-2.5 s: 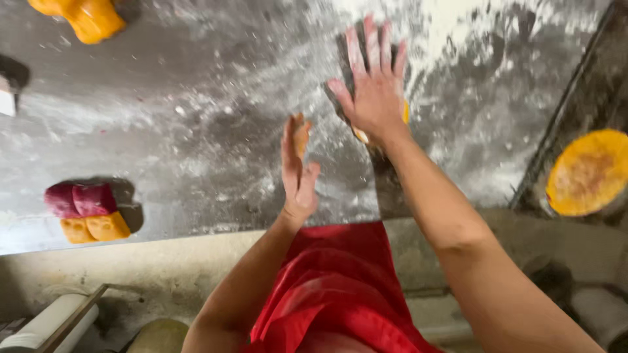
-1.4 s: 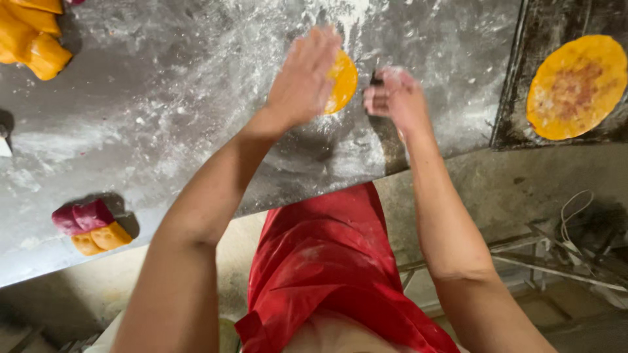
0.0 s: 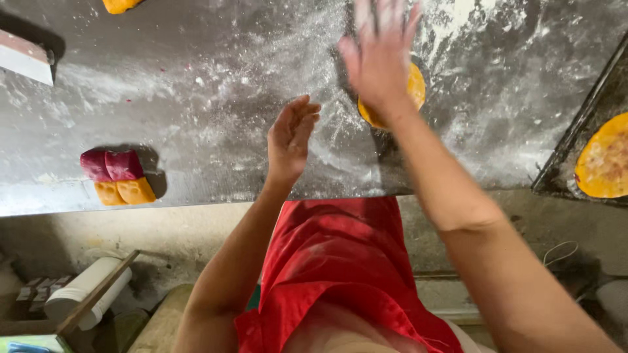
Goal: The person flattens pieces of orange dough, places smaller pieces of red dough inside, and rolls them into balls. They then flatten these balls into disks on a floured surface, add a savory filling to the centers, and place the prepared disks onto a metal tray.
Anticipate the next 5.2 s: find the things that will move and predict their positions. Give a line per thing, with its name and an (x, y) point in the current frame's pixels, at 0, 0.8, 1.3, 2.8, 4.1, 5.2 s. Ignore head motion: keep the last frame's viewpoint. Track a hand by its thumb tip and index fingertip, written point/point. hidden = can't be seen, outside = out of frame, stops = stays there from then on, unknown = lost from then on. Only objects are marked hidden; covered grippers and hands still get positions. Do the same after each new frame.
left hand: (309, 115)/(308, 97) (373, 92)/(384, 60) (392, 135)/(396, 88) (281, 132)/(270, 101) (427, 148)/(434, 96) (365, 142)/(357, 128)
right hand: (341, 44)/(355, 4) (447, 110)/(443, 104) (450, 94)/(447, 83) (355, 18)/outside (485, 115)/(478, 100) (413, 163)/(410, 112)

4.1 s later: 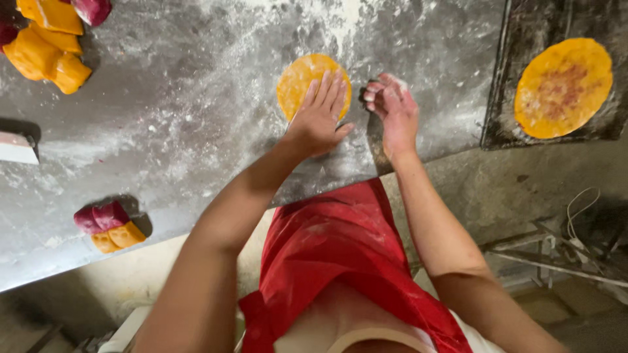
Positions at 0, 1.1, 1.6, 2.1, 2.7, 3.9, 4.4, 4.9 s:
orange filled dough disk: (314, 90) (314, 86) (315, 87) (312, 87) (316, 85) (250, 67) (254, 74) (246, 57)
left hand: (354, 128)/(344, 81) (303, 138)/(297, 127) (273, 130)/(267, 120) (266, 104)/(265, 96) (273, 67)/(269, 47) (280, 89)/(260, 43) (284, 71)/(259, 27) (148, 65)/(135, 33)
right hand: (390, 85)/(384, 73) (345, 144)/(327, 100) (329, 167)/(311, 125) (283, 136)/(282, 92) (285, 99)/(293, 54) (299, 41)/(296, 27) (292, 56)/(290, 20) (218, 78)/(230, 29)

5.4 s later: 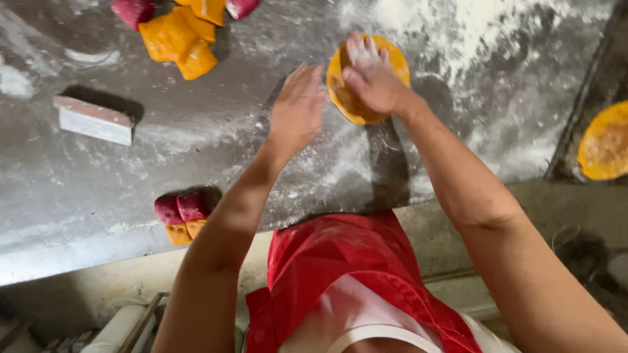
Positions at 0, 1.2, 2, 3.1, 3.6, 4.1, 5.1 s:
left hand: (322, 95)/(320, 66) (419, 97)/(404, 54) (348, 141)/(348, 135) (310, 102)/(306, 95) (313, 72)/(308, 49) (392, 135)/(396, 86) (348, 60)/(368, 11)
right hand: (348, 79)/(359, 40) (447, 88)/(459, 62) (403, 145)/(388, 105) (328, 117)/(331, 75) (335, 88)/(341, 51) (430, 80)/(433, 62) (367, 68)/(385, 28)

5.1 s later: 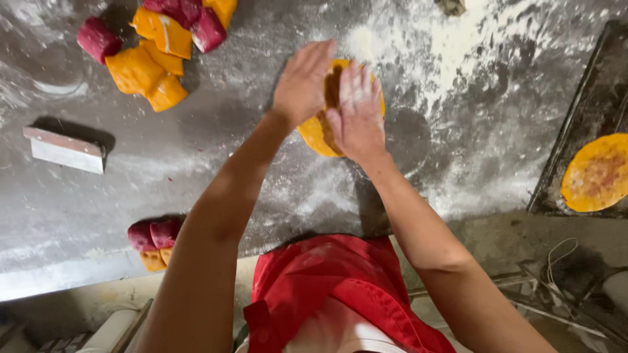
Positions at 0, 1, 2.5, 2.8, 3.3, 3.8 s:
orange filled dough disk: (339, 108) (345, 107) (328, 108) (327, 113) (338, 114) (386, 155)
left hand: (318, 90)/(335, 43) (309, 88)/(313, 60) (232, 147)/(231, 131) (281, 118)/(276, 100) (324, 97)/(313, 83) (357, 169)/(360, 155)
right hand: (333, 101)/(350, 63) (308, 121)/(320, 82) (288, 122)/(302, 77) (380, 93)/(388, 76) (365, 99)/(370, 87) (407, 173)/(404, 151)

